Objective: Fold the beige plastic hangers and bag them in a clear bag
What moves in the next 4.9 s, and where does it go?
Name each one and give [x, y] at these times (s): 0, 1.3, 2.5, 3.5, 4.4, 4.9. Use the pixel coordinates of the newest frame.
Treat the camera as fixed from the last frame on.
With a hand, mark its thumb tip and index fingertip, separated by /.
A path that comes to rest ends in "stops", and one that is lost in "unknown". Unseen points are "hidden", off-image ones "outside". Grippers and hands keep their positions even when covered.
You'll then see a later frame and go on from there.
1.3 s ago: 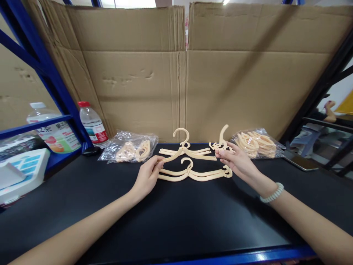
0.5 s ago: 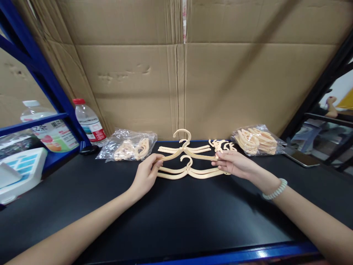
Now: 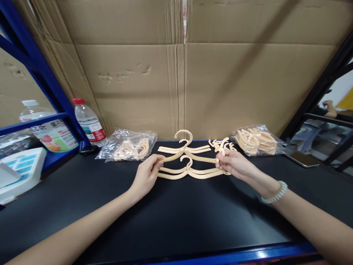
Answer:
beige plastic hanger: [185, 151] [189, 169] stops
beige hanger extension arm: [222, 149] [230, 164] hidden [231, 163] stops
left hand: [162, 161]/[165, 161] [164, 179]/[162, 183] [175, 180]/[181, 168] [179, 187]/[185, 176] stops
right hand: [214, 157]/[220, 159] [231, 172]/[232, 171] [218, 162]/[208, 155] [242, 141]/[238, 151] [238, 145]/[235, 155] [236, 147]/[234, 157]

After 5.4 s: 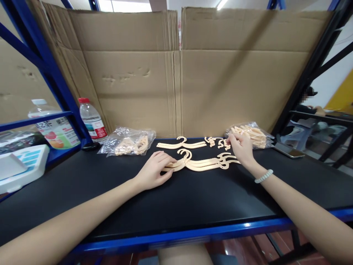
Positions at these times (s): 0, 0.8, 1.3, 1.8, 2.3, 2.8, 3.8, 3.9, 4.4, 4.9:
beige plastic hanger: [182, 145] [182, 145] [183, 145] [183, 142] [179, 147] [179, 151] [179, 153] [179, 153] [176, 146] [185, 156]
beige hanger extension arm: hidden [210, 141] [211, 141] [211, 137] [216, 141] [218, 137] [216, 147] [216, 147] [220, 145] [223, 155]
left hand: [172, 169]/[177, 165] [171, 150]/[175, 147] [173, 148]/[175, 148] [174, 144]/[175, 144] [172, 155]/[173, 152] [172, 158]/[173, 157] [172, 159]/[173, 157] [172, 159]/[173, 157] [171, 157]/[172, 154] [169, 166]/[171, 166]
right hand: [230, 136]/[227, 144] [219, 140]/[214, 141] [213, 142]/[208, 143] [214, 134]/[211, 135] [218, 140]/[216, 139] [215, 147]/[217, 144] [211, 153]/[215, 157] [210, 154]/[215, 157] [214, 145]/[211, 146] [226, 156]/[226, 155]

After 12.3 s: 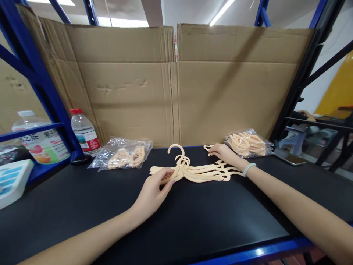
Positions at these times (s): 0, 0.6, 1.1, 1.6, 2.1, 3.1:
beige plastic hanger: [180, 165] [175, 166] [171, 165] [173, 166] [176, 170] [174, 162]
beige hanger extension arm: [210, 148] [212, 150] [214, 146] [214, 155] [214, 158] [224, 155]
left hand: [173, 179]/[176, 175] [170, 177]/[172, 174] [168, 175]/[169, 173] [169, 175]/[170, 173] [169, 177]/[171, 175] [167, 174]/[168, 170]
right hand: [210, 152]/[209, 156] [219, 146]/[219, 145] [211, 159]/[214, 159] [210, 163]/[214, 165] [208, 167]/[214, 166] [227, 152]/[224, 153]

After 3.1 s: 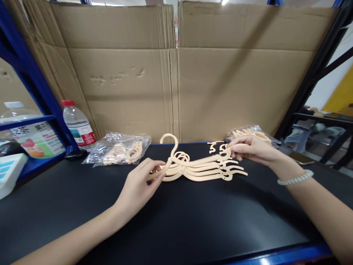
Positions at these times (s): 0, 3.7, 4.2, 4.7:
beige plastic hanger: [172, 160] [185, 156] stops
left hand: [163, 172]/[165, 168] outside/[285, 229] outside/[276, 234] [192, 195]/[198, 181]

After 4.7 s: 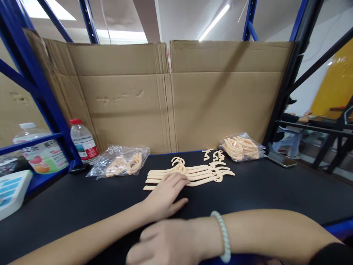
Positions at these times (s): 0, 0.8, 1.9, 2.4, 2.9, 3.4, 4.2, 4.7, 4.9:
beige plastic hanger: [182, 180] [183, 175] [184, 175] [184, 175] [184, 175] [184, 175] [184, 168] [186, 169] [194, 164]
beige hanger extension arm: [207, 154] [207, 154] [207, 154] [206, 154] [205, 154] [172, 185] [149, 173] [145, 170] [144, 169]
left hand: [188, 200]/[193, 187] [173, 181]/[175, 170] [166, 181]/[170, 169] [182, 211]/[194, 200] [182, 210]/[194, 200] [183, 188]/[184, 186] [167, 172]/[164, 176] [160, 172]/[157, 174] [160, 172]/[157, 174]

